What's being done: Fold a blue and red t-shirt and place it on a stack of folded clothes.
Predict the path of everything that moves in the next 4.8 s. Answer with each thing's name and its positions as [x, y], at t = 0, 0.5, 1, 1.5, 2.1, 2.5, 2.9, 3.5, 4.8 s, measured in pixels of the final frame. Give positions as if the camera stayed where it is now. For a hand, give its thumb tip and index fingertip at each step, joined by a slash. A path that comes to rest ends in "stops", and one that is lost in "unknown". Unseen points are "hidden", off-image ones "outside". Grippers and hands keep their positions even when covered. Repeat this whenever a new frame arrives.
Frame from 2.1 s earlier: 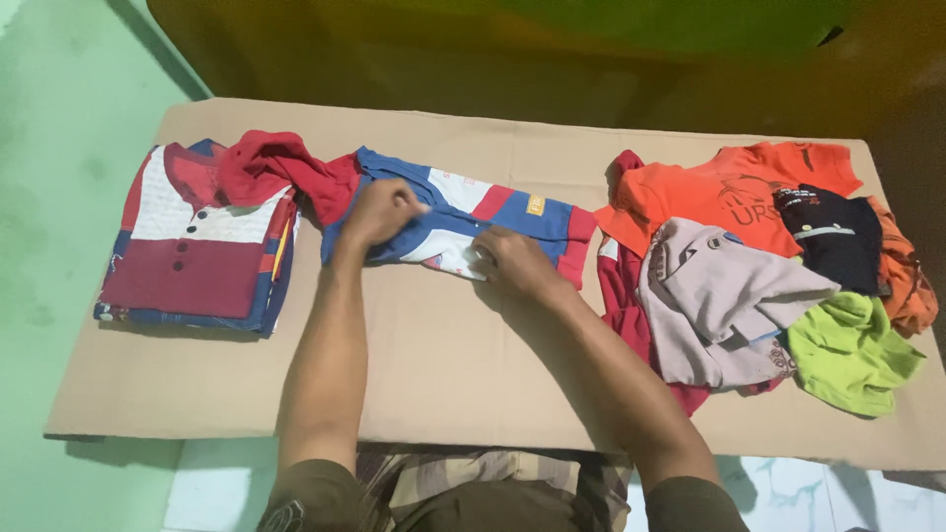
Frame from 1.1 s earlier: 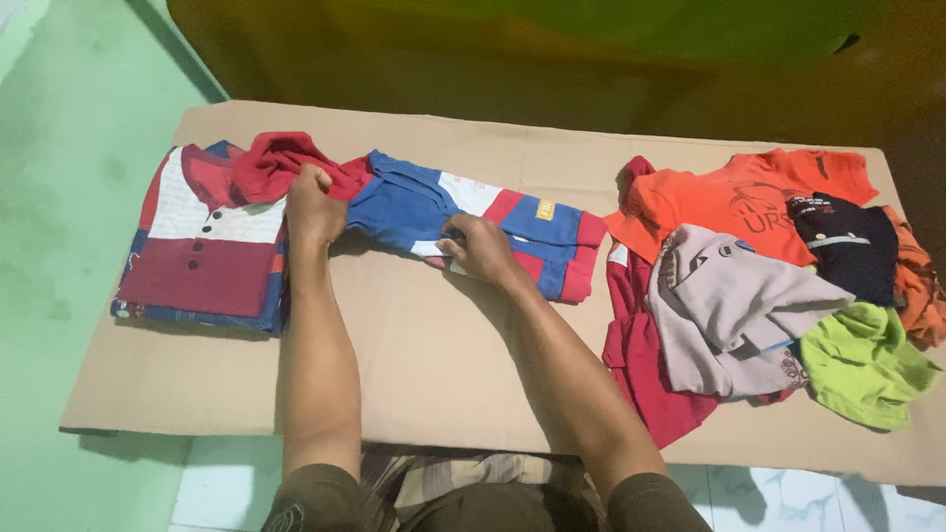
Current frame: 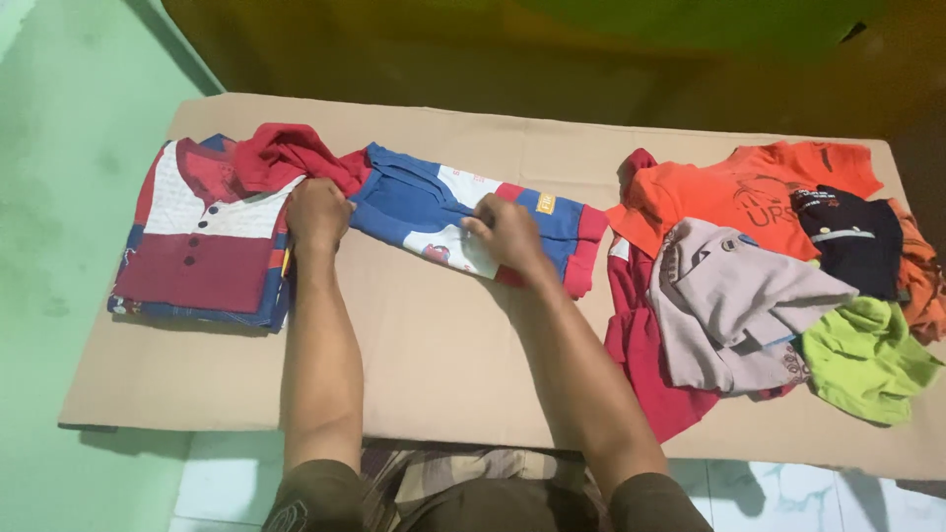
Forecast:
blue, red and white hooded t-shirt: [448, 214] [458, 217] stops
left hand: [339, 203]/[344, 199] [395, 222]/[382, 219] [444, 231]/[447, 216] [458, 232]/[453, 227] [458, 236]/[457, 233] [440, 245]/[436, 224] [370, 209]/[364, 193] [355, 200]/[356, 188] [498, 223]/[483, 197]
right hand: [466, 223]/[476, 215] [537, 263]/[543, 249] [558, 274]/[567, 254] [573, 275]/[581, 259] [539, 270]/[543, 271] [486, 249]/[490, 250] [469, 264]/[475, 253] [442, 287]/[441, 245] [495, 240]/[516, 207]

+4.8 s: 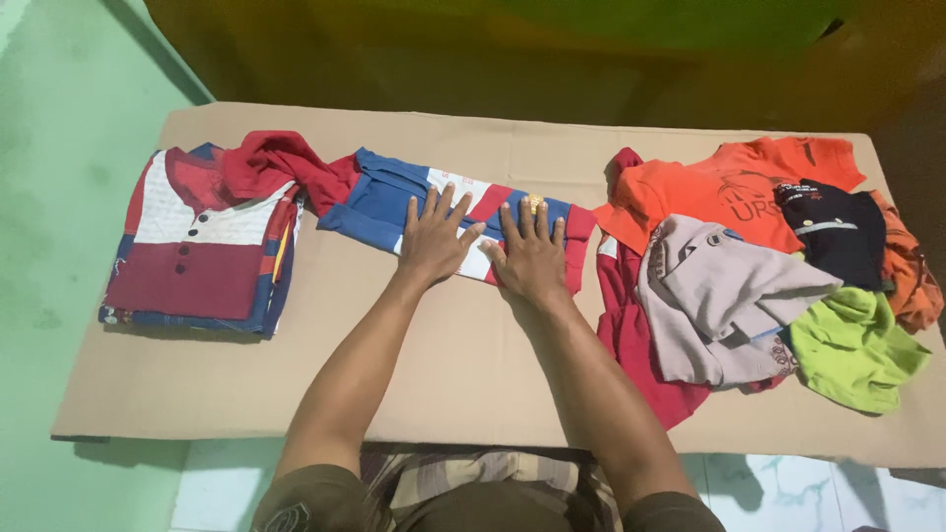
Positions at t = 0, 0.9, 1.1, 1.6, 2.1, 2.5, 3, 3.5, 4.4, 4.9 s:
left hand: [485, 225]/[469, 199] [485, 225]/[468, 200] [484, 226]/[467, 200] [485, 225]/[467, 201] [484, 226]/[467, 201] [531, 255]/[530, 214] [524, 238]/[504, 192] [531, 231]/[541, 206] [251, 180]/[225, 165] [242, 145]/[229, 125]
right hand: [483, 241]/[503, 208] [515, 227]/[533, 200] [555, 215]/[567, 195] [558, 220]/[575, 213] [548, 262]/[564, 230] [542, 251]/[554, 221] [518, 245]/[514, 191] [541, 208]/[531, 218] [442, 266]/[440, 219] [419, 266]/[429, 225]

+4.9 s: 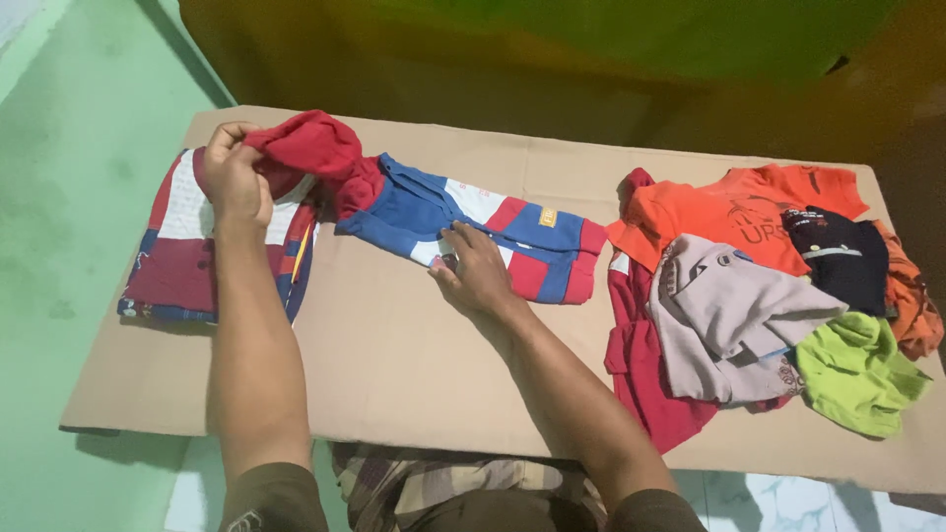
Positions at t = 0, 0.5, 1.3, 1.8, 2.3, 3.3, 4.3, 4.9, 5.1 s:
blue, red and white hooded t-shirt: [446, 219] [447, 218] [469, 224] stops
left hand: [266, 148]/[256, 129] [268, 121]/[255, 100] [403, 189]/[382, 192] [340, 164]/[363, 171] [435, 252]/[431, 208] [409, 177]/[393, 158] [421, 197]/[391, 174] [451, 210]/[428, 182] [450, 208]/[427, 181]
right hand: [432, 271]/[443, 231] [433, 268]/[443, 230] [435, 270]/[443, 233] [437, 271]/[443, 235] [446, 260]/[449, 227] [449, 241]/[457, 209] [425, 259]/[430, 225] [457, 237]/[467, 204] [457, 237]/[472, 200]

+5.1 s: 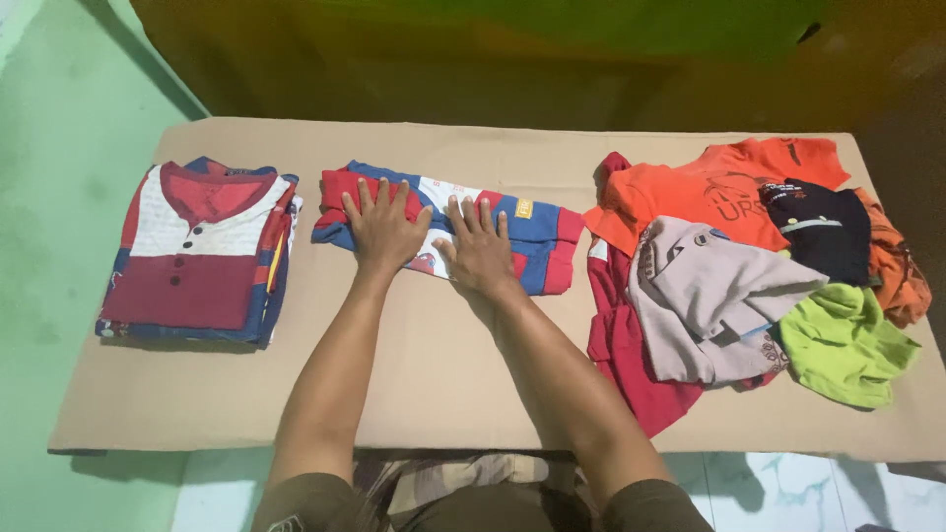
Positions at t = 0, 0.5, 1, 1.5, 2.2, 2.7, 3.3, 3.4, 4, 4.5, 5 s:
left hand: [428, 210]/[404, 183] [468, 217]/[462, 196] [468, 220]/[460, 197] [467, 220]/[459, 197] [504, 241]/[481, 206] [553, 315]/[556, 258] [548, 263]/[542, 252] [550, 263]/[544, 251] [558, 285]/[547, 273] [549, 302]/[546, 214] [561, 312]/[549, 238]
right hand: [436, 240]/[450, 201] [468, 236]/[480, 204] [471, 244]/[496, 209] [484, 252]/[520, 216] [517, 237]/[540, 209] [553, 223]/[571, 204] [555, 215]/[564, 229] [552, 216]/[564, 240] [535, 247]/[544, 245] [547, 211]/[547, 217] [555, 223]/[562, 234]

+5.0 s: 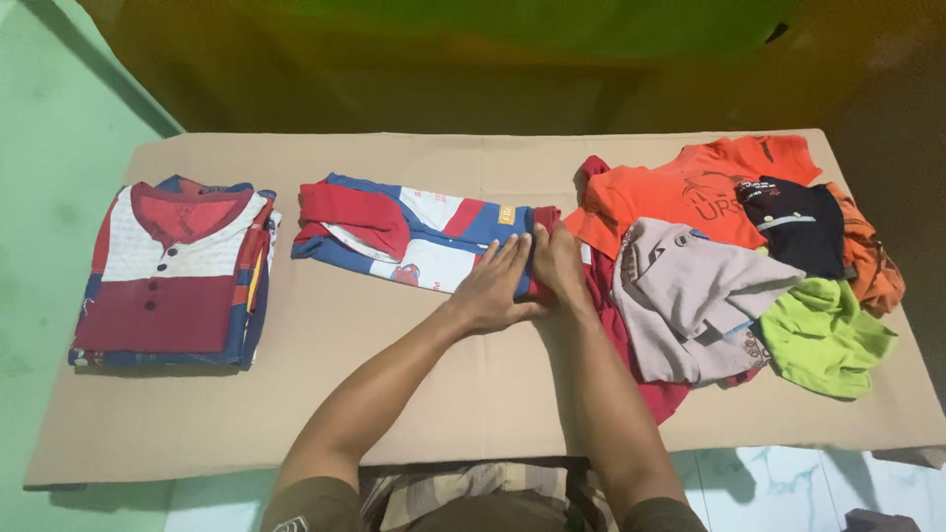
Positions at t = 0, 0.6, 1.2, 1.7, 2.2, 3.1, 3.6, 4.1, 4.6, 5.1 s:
blue, red and white hooded t-shirt: [432, 236] [488, 239] [448, 232] [431, 226] [423, 226] stops
left hand: [543, 314]/[529, 242] [533, 282]/[517, 240] [510, 228]/[496, 184] [393, 185]/[395, 169] [393, 215]/[382, 171] [382, 208]/[365, 201] [382, 205]/[369, 201] [420, 189]/[427, 177] [428, 200]/[413, 185] [401, 195]/[386, 179]
right hand: [534, 227]/[543, 237] [604, 223]/[616, 236] [501, 194]/[506, 201] [406, 193]/[402, 185] [429, 218]/[423, 187] [407, 258]/[426, 207] [393, 279]/[389, 243] [437, 231]/[444, 200] [438, 283]/[460, 200] [445, 268]/[463, 201]

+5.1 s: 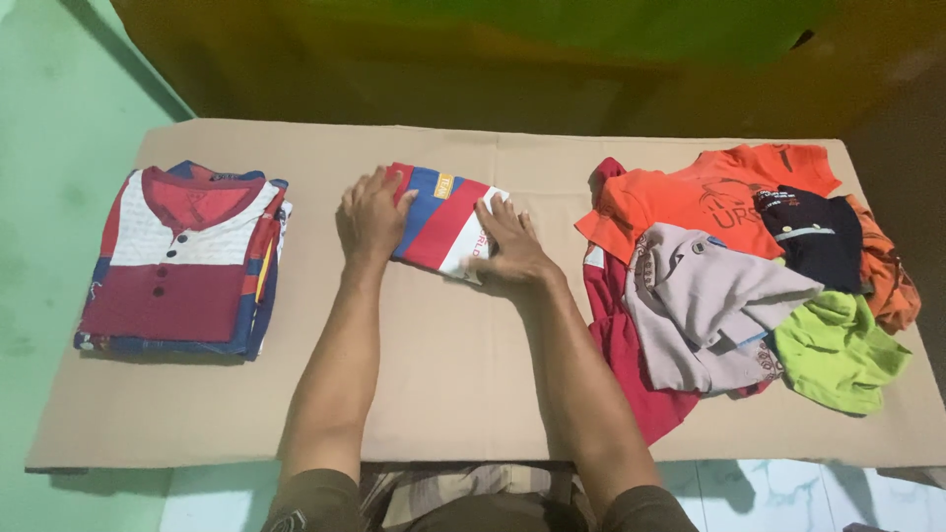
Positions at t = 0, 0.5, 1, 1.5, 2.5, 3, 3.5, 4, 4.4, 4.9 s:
blue, red and white hooded t-shirt: [436, 220] [432, 222] [430, 220] [430, 219] [435, 230] [438, 241] [436, 240] stops
left hand: [416, 192]/[401, 175] [465, 207]/[437, 188] [459, 204]/[430, 179] [427, 214]/[412, 214] [409, 199]/[407, 209] [389, 212]/[376, 210] [380, 212]/[373, 205] [371, 201]/[368, 206] [374, 204]/[364, 211] [386, 259]/[371, 238]
right hand: [457, 268]/[478, 201] [476, 214]/[500, 211] [480, 209]/[481, 207] [446, 228]/[464, 187] [450, 269]/[414, 267] [467, 205]/[469, 201] [468, 188]/[468, 182] [465, 179]/[465, 184] [460, 185]/[462, 197] [467, 231]/[481, 231]

